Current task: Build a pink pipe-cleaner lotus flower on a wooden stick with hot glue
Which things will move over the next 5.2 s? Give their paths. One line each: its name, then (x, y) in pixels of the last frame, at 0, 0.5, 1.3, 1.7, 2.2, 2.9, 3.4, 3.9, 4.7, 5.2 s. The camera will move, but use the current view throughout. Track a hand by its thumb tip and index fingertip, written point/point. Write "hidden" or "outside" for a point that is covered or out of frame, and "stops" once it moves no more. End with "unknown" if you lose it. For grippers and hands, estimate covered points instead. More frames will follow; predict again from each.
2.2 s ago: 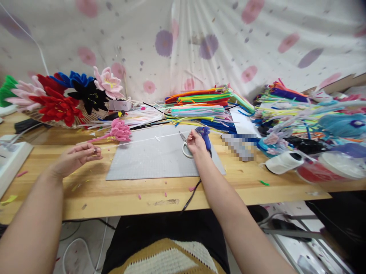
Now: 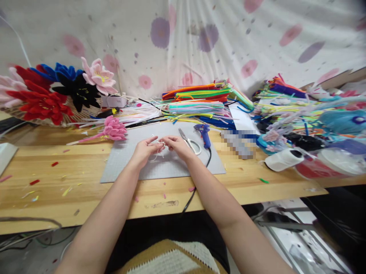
thin white cord: (160, 151) (160, 153) (163, 154) (163, 149) (154, 150) (145, 150) (144, 151) (146, 150) (147, 152) (157, 148)
white-handled scissors: (189, 142) (189, 142) (189, 142) (189, 142) (189, 142) (185, 138) (163, 149) (163, 149) (182, 138) (182, 141)
left hand: (164, 145)/(158, 137) (165, 148)/(157, 138) (167, 150)/(157, 137) (163, 141)/(166, 142) (158, 142)/(157, 145) (144, 141)/(144, 144) (143, 141)/(143, 143) (147, 141)/(146, 145) (152, 141)/(152, 143) (163, 145)/(160, 147)
right hand: (162, 139)/(160, 143) (160, 143)/(160, 145) (161, 147)/(160, 146) (164, 138)/(164, 139) (174, 136)/(173, 134) (184, 139)/(187, 143) (169, 138)/(161, 157) (168, 138)/(164, 155) (182, 138)/(183, 134) (161, 143)/(160, 144)

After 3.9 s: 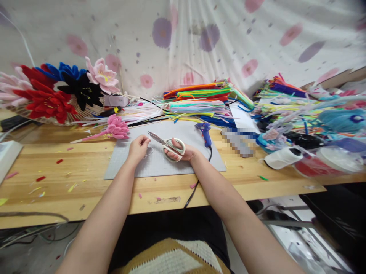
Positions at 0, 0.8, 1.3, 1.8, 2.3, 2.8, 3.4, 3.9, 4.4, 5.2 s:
thin white cord: (148, 148) (150, 150) (159, 146) (168, 138) (166, 138) (164, 137) (156, 149) (160, 151) (160, 153) (161, 154)
white-handled scissors: (167, 145) (184, 136) stops
left hand: (149, 140)/(148, 143) (155, 139)/(154, 141) (165, 143)/(162, 145) (157, 143)/(155, 147) (152, 142)/(145, 149) (144, 132)/(143, 136) (158, 141)/(153, 135) (162, 143)/(160, 137) (164, 146)/(162, 139) (165, 146)/(161, 139)
right hand: (170, 136)/(166, 153) (183, 136)/(184, 132) (164, 141)/(162, 142) (185, 127)/(186, 129) (183, 129)/(185, 130) (176, 132)/(180, 136) (163, 144)/(167, 147) (164, 142)/(164, 143) (162, 143)/(162, 144) (165, 142)/(166, 143)

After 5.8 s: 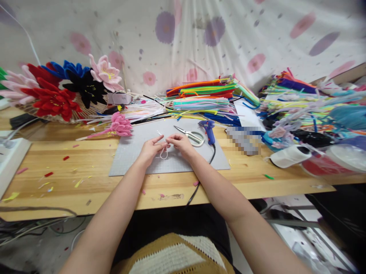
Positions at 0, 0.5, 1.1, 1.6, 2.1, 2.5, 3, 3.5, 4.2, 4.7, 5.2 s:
thin white cord: (165, 151) (165, 153) (164, 148) (167, 142) (157, 136) (150, 131) (146, 130) (149, 130) (151, 132) (151, 132) (156, 138)
white-handled scissors: (189, 135) (189, 135) (189, 135) (189, 135) (189, 135) (180, 129) (171, 138) (172, 138) (171, 138) (171, 138) (185, 129)
left hand: (168, 144)/(163, 135) (170, 146)/(166, 137) (168, 140)/(171, 143) (169, 141)/(170, 146) (158, 136)/(158, 141) (149, 133)/(149, 134) (148, 129)/(148, 131) (151, 130)/(150, 133) (154, 132)/(152, 136) (154, 132)/(152, 137) (157, 134)/(157, 139)
right hand: (167, 139)/(168, 141) (169, 142)/(164, 143) (168, 138)/(168, 140) (168, 135)/(168, 137) (191, 139)/(193, 135) (179, 129)/(176, 133) (176, 128)/(166, 144) (176, 128)/(166, 146) (176, 129)/(167, 146) (171, 131)/(168, 145) (185, 135)/(188, 133)

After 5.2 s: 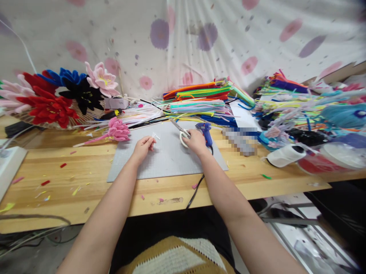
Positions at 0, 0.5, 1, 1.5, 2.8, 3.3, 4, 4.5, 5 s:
thin white cord: (154, 142) (159, 148) (164, 145) (166, 139) (163, 143) stops
left hand: (155, 138)/(155, 143) (165, 141)/(165, 146) (166, 145)/(169, 147) (161, 141)/(161, 145) (166, 144)/(162, 142) (167, 144)/(164, 141) (167, 144)/(166, 141) (167, 146)/(163, 135) (168, 147)/(164, 139)
right hand: (182, 137)/(185, 135) (164, 140)/(161, 141) (169, 137)/(170, 137) (173, 134)/(175, 137) (164, 142)/(167, 145) (164, 141)/(166, 144) stops

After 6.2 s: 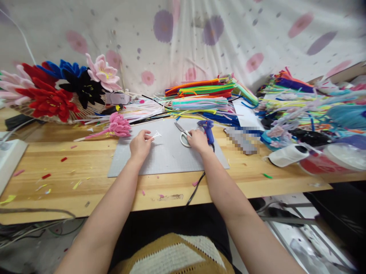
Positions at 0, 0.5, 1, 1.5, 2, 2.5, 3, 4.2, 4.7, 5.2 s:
thin white cord: (154, 136) (152, 135) (149, 135) (150, 135) (152, 136) (159, 139) (163, 141) (168, 138) (151, 135) (149, 136)
white-handled scissors: (185, 134) (187, 124) (167, 142) (167, 141) (169, 140) (183, 133) stops
left hand: (152, 138)/(151, 133) (149, 138)/(148, 133) (145, 136)/(144, 131) (148, 135)/(147, 130) (150, 136)/(151, 132) (157, 141)/(157, 135) (160, 143)/(163, 136) (170, 139)/(170, 138) (155, 135)/(157, 138) (151, 139)/(152, 141)
right hand: (187, 136)/(189, 134) (186, 128)/(184, 129) (170, 132)/(163, 148) (171, 132)/(163, 147) (171, 131)/(167, 141) (183, 136)/(186, 131) (165, 145)/(164, 142) (163, 142)/(166, 146) (183, 137)/(185, 132) (183, 137)/(190, 134)

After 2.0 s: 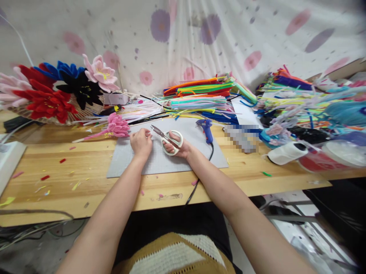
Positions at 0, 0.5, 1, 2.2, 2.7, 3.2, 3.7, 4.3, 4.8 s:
thin white cord: (151, 135) (158, 139) (162, 141) (167, 137) (150, 134) (147, 136) stops
white-handled scissors: (168, 139) (182, 133) (184, 134) (184, 134) (183, 133) (183, 134) (171, 136) (165, 143) (166, 143)
left hand: (149, 136)/(150, 132) (156, 140)/(156, 135) (159, 143)/(162, 136) (168, 138)/(169, 137) (154, 134)/(156, 138) (150, 139)/(151, 141) (147, 137)/(148, 139) stops
right hand: (169, 131)/(166, 141) (182, 135)/(185, 130) (164, 144)/(163, 142) (161, 142)/(165, 146) (182, 136)/(184, 132) (182, 136)/(189, 133) (173, 129)/(167, 142) (168, 134)/(162, 152) (168, 133)/(163, 152)

